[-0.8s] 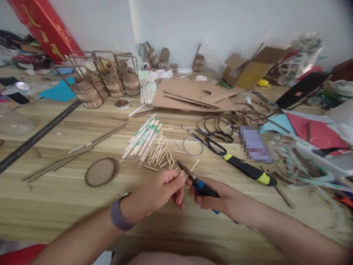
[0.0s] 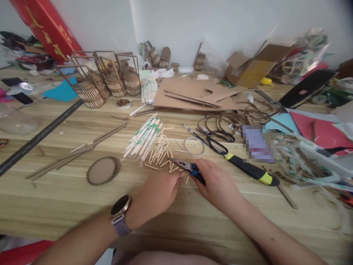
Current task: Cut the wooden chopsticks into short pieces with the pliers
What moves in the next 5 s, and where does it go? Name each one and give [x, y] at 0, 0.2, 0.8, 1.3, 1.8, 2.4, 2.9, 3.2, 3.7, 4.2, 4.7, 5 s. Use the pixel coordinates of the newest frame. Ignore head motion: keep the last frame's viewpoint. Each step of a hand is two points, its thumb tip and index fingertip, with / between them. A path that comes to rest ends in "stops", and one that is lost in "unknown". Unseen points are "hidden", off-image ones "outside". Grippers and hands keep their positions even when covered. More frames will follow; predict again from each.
blue-handled pliers: [194, 170] [191, 172] [195, 176] [196, 168] [195, 171] [189, 177] [197, 168] [197, 175] [194, 185] [196, 184] [220, 155] [223, 154]
bunch of short chopstick pieces: [180, 174] [180, 175] [180, 178] [180, 176] [180, 177] [178, 178] [163, 155] [157, 150] hidden hidden hidden hidden
clear and green chopstick wrapper: hidden hidden hidden hidden hidden hidden hidden hidden hidden hidden [146, 133] [163, 120]
wooden chopstick: hidden hidden hidden hidden hidden hidden hidden hidden hidden hidden [146, 133] [163, 120]
wooden chopstick: hidden hidden hidden hidden hidden hidden hidden hidden hidden hidden [147, 134] [164, 120]
right hand: [193, 174]/[191, 171] [193, 177]/[191, 176] [191, 180]/[188, 179] [188, 173]/[186, 166] [186, 174]/[184, 166] [180, 184]/[178, 163] [195, 170]/[190, 165] [196, 179]/[191, 175] [198, 188]/[187, 183] [200, 186]/[190, 182] [208, 156]/[209, 156] [213, 151]/[211, 148]

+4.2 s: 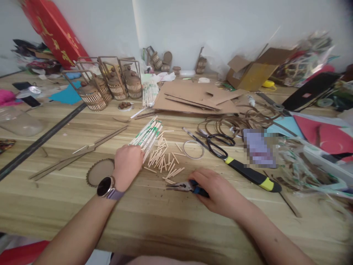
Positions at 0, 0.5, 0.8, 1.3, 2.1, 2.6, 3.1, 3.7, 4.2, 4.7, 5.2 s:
blue-handled pliers: [195, 188] [219, 159] [222, 158] [232, 159] [246, 151] [236, 156] [238, 160] [215, 173] [192, 193] [256, 175] [245, 166]
clear and green chopstick wrapper: hidden [146, 136] [162, 123] [209, 175] [210, 152] [208, 169] [213, 170] [205, 170] [197, 222] [284, 221] hidden
wooden chopstick: hidden [146, 136] [164, 124] [209, 174] [210, 152] [207, 168] [213, 169] [209, 165] [183, 193] [161, 157] [182, 183]
wooden chopstick: hidden [147, 137] [165, 124] [210, 175] [210, 153] [208, 170] [213, 171] [210, 166] [182, 194] [161, 159] [181, 185]
left hand: [142, 151]/[138, 157] [139, 149]/[137, 155] [156, 156]/[155, 162] [187, 206]/[181, 208] [172, 172]/[171, 178] [187, 183]/[181, 202] [187, 188]/[179, 201] [188, 190]/[181, 205] [174, 161]/[177, 171] [139, 137]/[143, 143] [161, 150]/[165, 158]
right hand: [198, 190]/[189, 186] [206, 160]/[208, 160] [211, 155]/[210, 151] [225, 153]/[217, 155] [236, 144]/[238, 147] [225, 150]/[223, 149] [229, 148]/[227, 154] [203, 167]/[200, 173] [180, 192]/[189, 202] [242, 177]/[248, 181] [234, 169]/[236, 172]

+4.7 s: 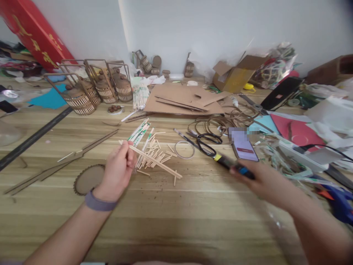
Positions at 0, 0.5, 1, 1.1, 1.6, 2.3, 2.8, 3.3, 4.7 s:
blue-handled pliers: [240, 169] [230, 162] [202, 174] [208, 178] [204, 183] [193, 177] [197, 163] [187, 169] [177, 186]
wooden chopstick: [152, 158] [172, 182] [181, 157] [182, 166] [182, 166] [182, 166] [186, 153] [178, 156] [160, 147]
wooden chopstick: [152, 160] [171, 184] [181, 158] [178, 169] stops
short wooden measuring piece: hidden hidden hidden hidden hidden [153, 152] [170, 173] [173, 185] [167, 174]
left hand: [129, 140]/[134, 146] [152, 151]/[156, 159] [171, 174]/[178, 173] [182, 195]/[188, 193] [164, 175]/[165, 172] [149, 158]/[149, 162] [173, 173]/[175, 182] [180, 180]/[183, 188] [174, 171]/[173, 180]
right hand: [229, 172]/[234, 175] [221, 165]/[223, 168] [195, 178]/[201, 185] [200, 181]/[205, 188] [202, 185]/[202, 189] [189, 180]/[190, 184] [182, 161]/[186, 165] [171, 169]/[177, 171] [169, 192]/[169, 188]

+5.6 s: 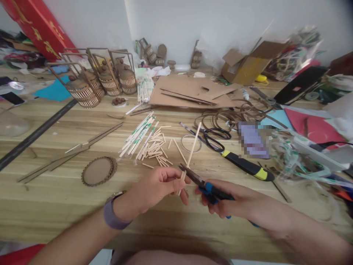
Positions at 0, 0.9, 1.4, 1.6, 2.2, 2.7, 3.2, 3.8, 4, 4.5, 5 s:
blue-handled pliers: [209, 190] [202, 190] [203, 190] [202, 191] [201, 189] [200, 189] [212, 169] [192, 169] [201, 163] [192, 177] [192, 177]
wooden chopstick: [190, 159] [194, 166] [195, 166] [195, 167] [192, 165] [193, 165] [184, 149] [194, 164] [201, 160] [193, 169] [192, 169]
short wooden measuring piece: [180, 183] [182, 187] [183, 188] [182, 189] [181, 184] [181, 185] [171, 168] [175, 173] [176, 173] [177, 179] [177, 182]
left hand: [189, 181]/[190, 187] [192, 189]/[195, 199] [193, 188]/[195, 201] [193, 187]/[195, 202] [192, 180]/[190, 191] [190, 181]/[190, 192] [175, 165]/[177, 174] [175, 174]/[176, 179] [178, 171]/[176, 183] [183, 176]/[185, 194] [186, 182]/[185, 199]
right hand: [214, 211]/[203, 202] [209, 212]/[196, 202] [207, 209]/[196, 202] [205, 207]/[198, 202] [204, 207]/[195, 200] [203, 207]/[196, 201] [202, 173]/[199, 170] [194, 170]/[192, 167] [193, 165]/[194, 167] [192, 182]/[178, 167] [192, 181]/[178, 168]

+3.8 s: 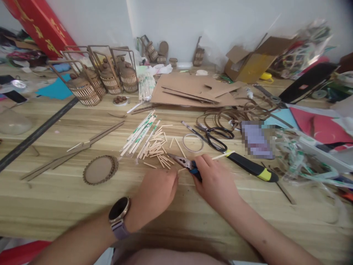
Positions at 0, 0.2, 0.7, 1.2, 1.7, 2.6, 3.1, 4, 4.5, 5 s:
blue-handled pliers: [194, 169] [203, 163] [194, 177] [194, 178] [186, 176] [222, 191] [205, 192] stops
wooden chopstick: [196, 164] [203, 160] [195, 170] [194, 169] [181, 155] [185, 160] [194, 171] stops
short wooden measuring piece: [176, 173] [178, 173] [178, 179] [179, 182] [178, 179] [177, 172] [183, 182] [184, 184] [183, 179] [183, 180]
left hand: [177, 174]/[178, 179] [180, 171]/[178, 183] [184, 176]/[186, 194] [188, 182]/[187, 199] [186, 172]/[184, 175] [184, 172]/[187, 178] [193, 183]/[195, 195] [193, 184]/[194, 197] [193, 177]/[193, 191] [193, 177]/[192, 191]
right hand: [195, 170]/[193, 167] [195, 165]/[196, 167] [194, 182]/[180, 167] [193, 181]/[180, 168] [179, 183]/[179, 162] [218, 201]/[209, 195] [204, 208]/[195, 200] [203, 209]/[200, 203] [201, 209]/[191, 197] [203, 208]/[195, 199]

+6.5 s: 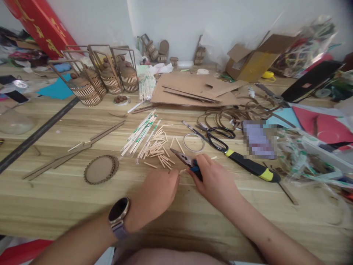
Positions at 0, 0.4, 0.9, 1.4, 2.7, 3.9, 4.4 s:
blue-handled pliers: [195, 169] [208, 168] [196, 175] [197, 171] [224, 192] [205, 190] [204, 189]
wooden chopstick: [194, 166] [197, 173] [188, 175] [185, 174] [187, 168] [193, 175] [192, 174]
short wooden measuring piece: hidden [178, 170] [178, 177] [178, 175] [179, 174] [185, 181] [183, 178]
left hand: [182, 176]/[183, 185] [184, 168]/[183, 180] [189, 175]/[186, 191] [191, 174]/[186, 187] [190, 173]/[192, 180] [195, 183]/[195, 196] [195, 178]/[193, 190]
right hand: [191, 168]/[194, 168] [196, 171]/[195, 171] [190, 179]/[180, 158] [187, 175]/[182, 156] [217, 202]/[210, 197] [199, 203]/[197, 200] [196, 196]/[189, 191]

